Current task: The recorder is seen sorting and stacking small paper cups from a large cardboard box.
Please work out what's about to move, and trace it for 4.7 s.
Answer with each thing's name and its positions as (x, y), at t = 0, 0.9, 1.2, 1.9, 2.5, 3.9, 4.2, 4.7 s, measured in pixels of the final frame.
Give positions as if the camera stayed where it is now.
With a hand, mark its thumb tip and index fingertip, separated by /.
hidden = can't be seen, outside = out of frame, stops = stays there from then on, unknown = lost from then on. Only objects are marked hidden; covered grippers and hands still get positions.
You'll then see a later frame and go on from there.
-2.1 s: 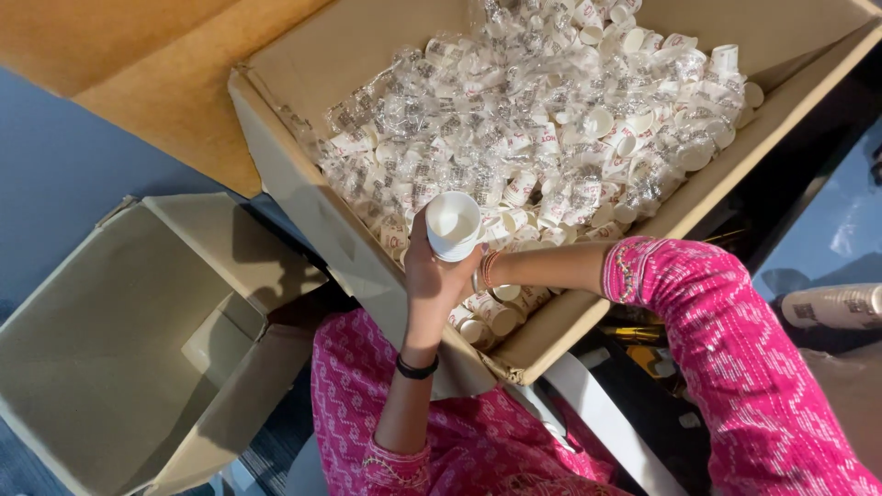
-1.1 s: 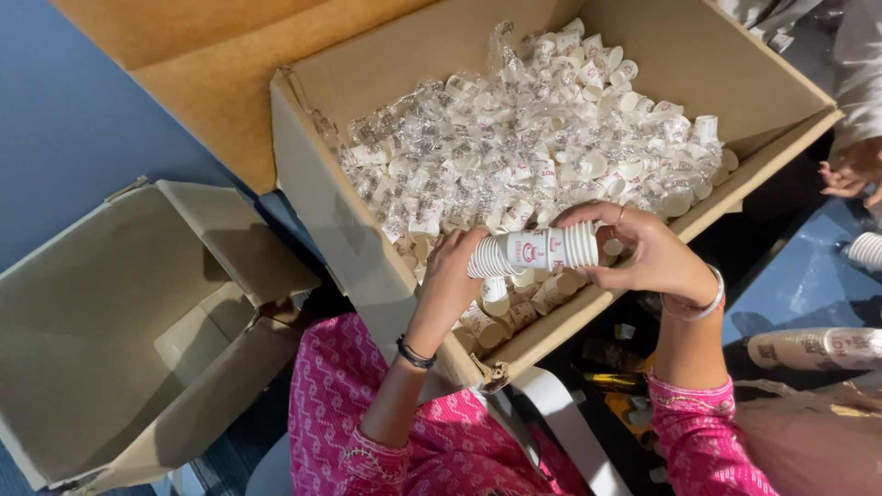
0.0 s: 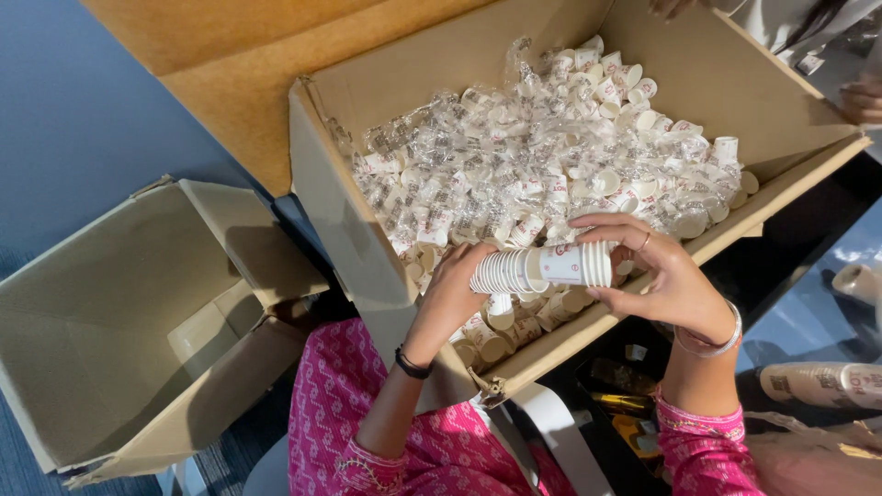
tall stack of white paper cups: (503, 271) (505, 270) (502, 271) (505, 272) (511, 271) (487, 234) (502, 243) (502, 250)
short stack of printed paper cups: (575, 265) (580, 261) (570, 268) (573, 267) (589, 252) hidden hidden hidden
few nested printed paper cups: hidden hidden hidden hidden hidden hidden (584, 206) (578, 246)
left hand: (489, 291)/(495, 246) (488, 290)/(494, 249) (489, 291)/(495, 250) (488, 295)/(496, 250) (489, 290)/(495, 249) (488, 255)/(468, 220) (490, 266)/(476, 230) (476, 265)/(484, 226)
right hand: (594, 293)/(581, 243) (599, 288)/(594, 235) (595, 294)/(590, 246) (594, 292)/(593, 242) (606, 277)/(613, 223) (509, 225)/(495, 210) (602, 239)/(601, 180) (602, 268)/(605, 223)

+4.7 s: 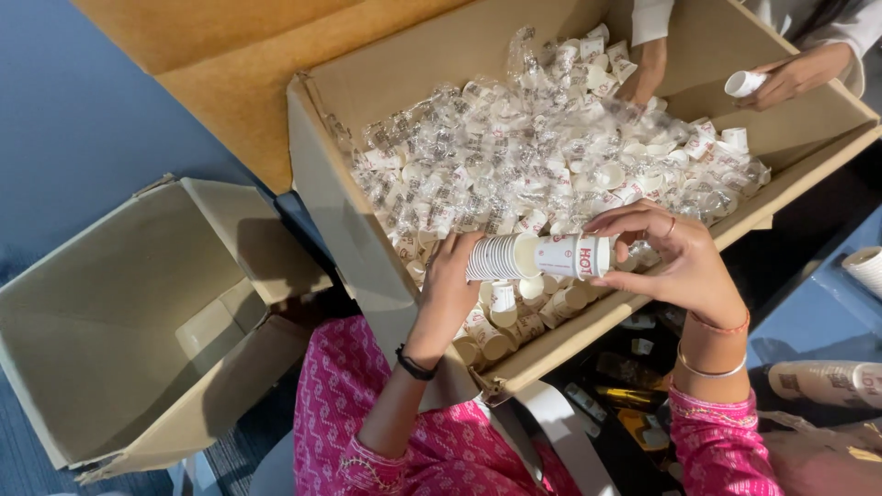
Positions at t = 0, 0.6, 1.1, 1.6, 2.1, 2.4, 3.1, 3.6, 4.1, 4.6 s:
tall stack of white paper cups: (499, 258) (503, 262) (504, 259) (505, 259) (514, 253) (518, 258) (517, 257) (514, 247) (504, 228) (512, 231)
small printed paper cups: hidden hidden hidden hidden hidden (581, 205) (584, 257) (629, 231) hidden hidden
left hand: (472, 273)/(480, 233) (475, 275)/(486, 238) (480, 275)/(486, 236) (495, 278)/(488, 236) (497, 275)/(490, 229) (499, 281)/(496, 237) (498, 277)/(497, 235) (501, 273)/(491, 230) (502, 261)/(482, 222) (515, 268)/(494, 223)
right hand: (599, 279)/(601, 233) (587, 288)/(587, 244) (593, 282)/(603, 244) (539, 234)/(529, 212) (513, 232)/(505, 225) (592, 185)/(588, 176) (619, 233)/(587, 229) (657, 209)/(623, 196) (575, 255)/(585, 222) (559, 207)/(564, 199)

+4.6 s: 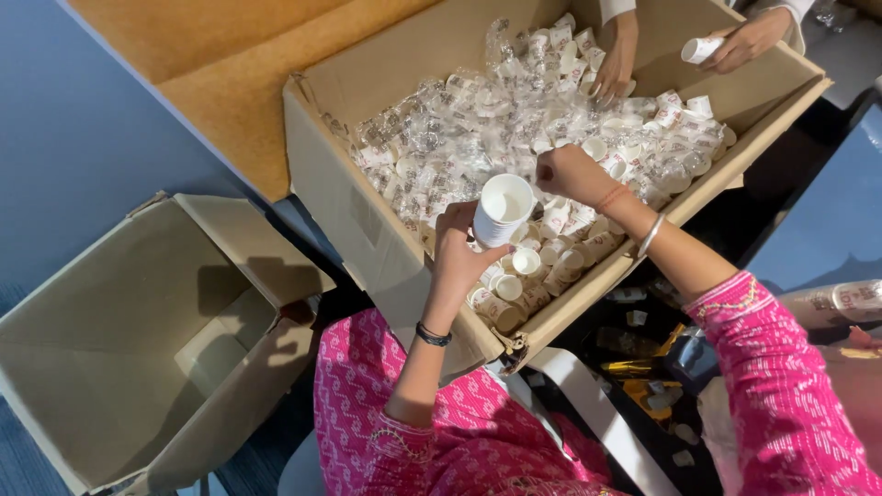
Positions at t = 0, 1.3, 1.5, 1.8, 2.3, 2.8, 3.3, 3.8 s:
tall stack of white paper cups: (502, 211) (462, 218) (463, 221) (489, 205) (499, 207) (486, 199) (491, 220) (491, 221)
clear printed plastic sleeve: hidden (505, 224) (503, 226) (498, 240) (500, 248) (511, 248) (504, 245) (504, 237)
left hand: (508, 246)/(483, 205) (494, 234)/(476, 203) (486, 229)/(471, 199) (469, 232)/(470, 207) (469, 234)/(470, 204) (473, 237)/(475, 221) (463, 232)/(471, 202) (479, 232)/(477, 198)
right hand: (542, 188)/(545, 181) (508, 209)/(503, 214) (506, 207)/(502, 215) (506, 216)/(495, 208) (511, 214)/(504, 217) (515, 198)/(502, 204) (501, 216)/(511, 227) (518, 213)/(510, 210)

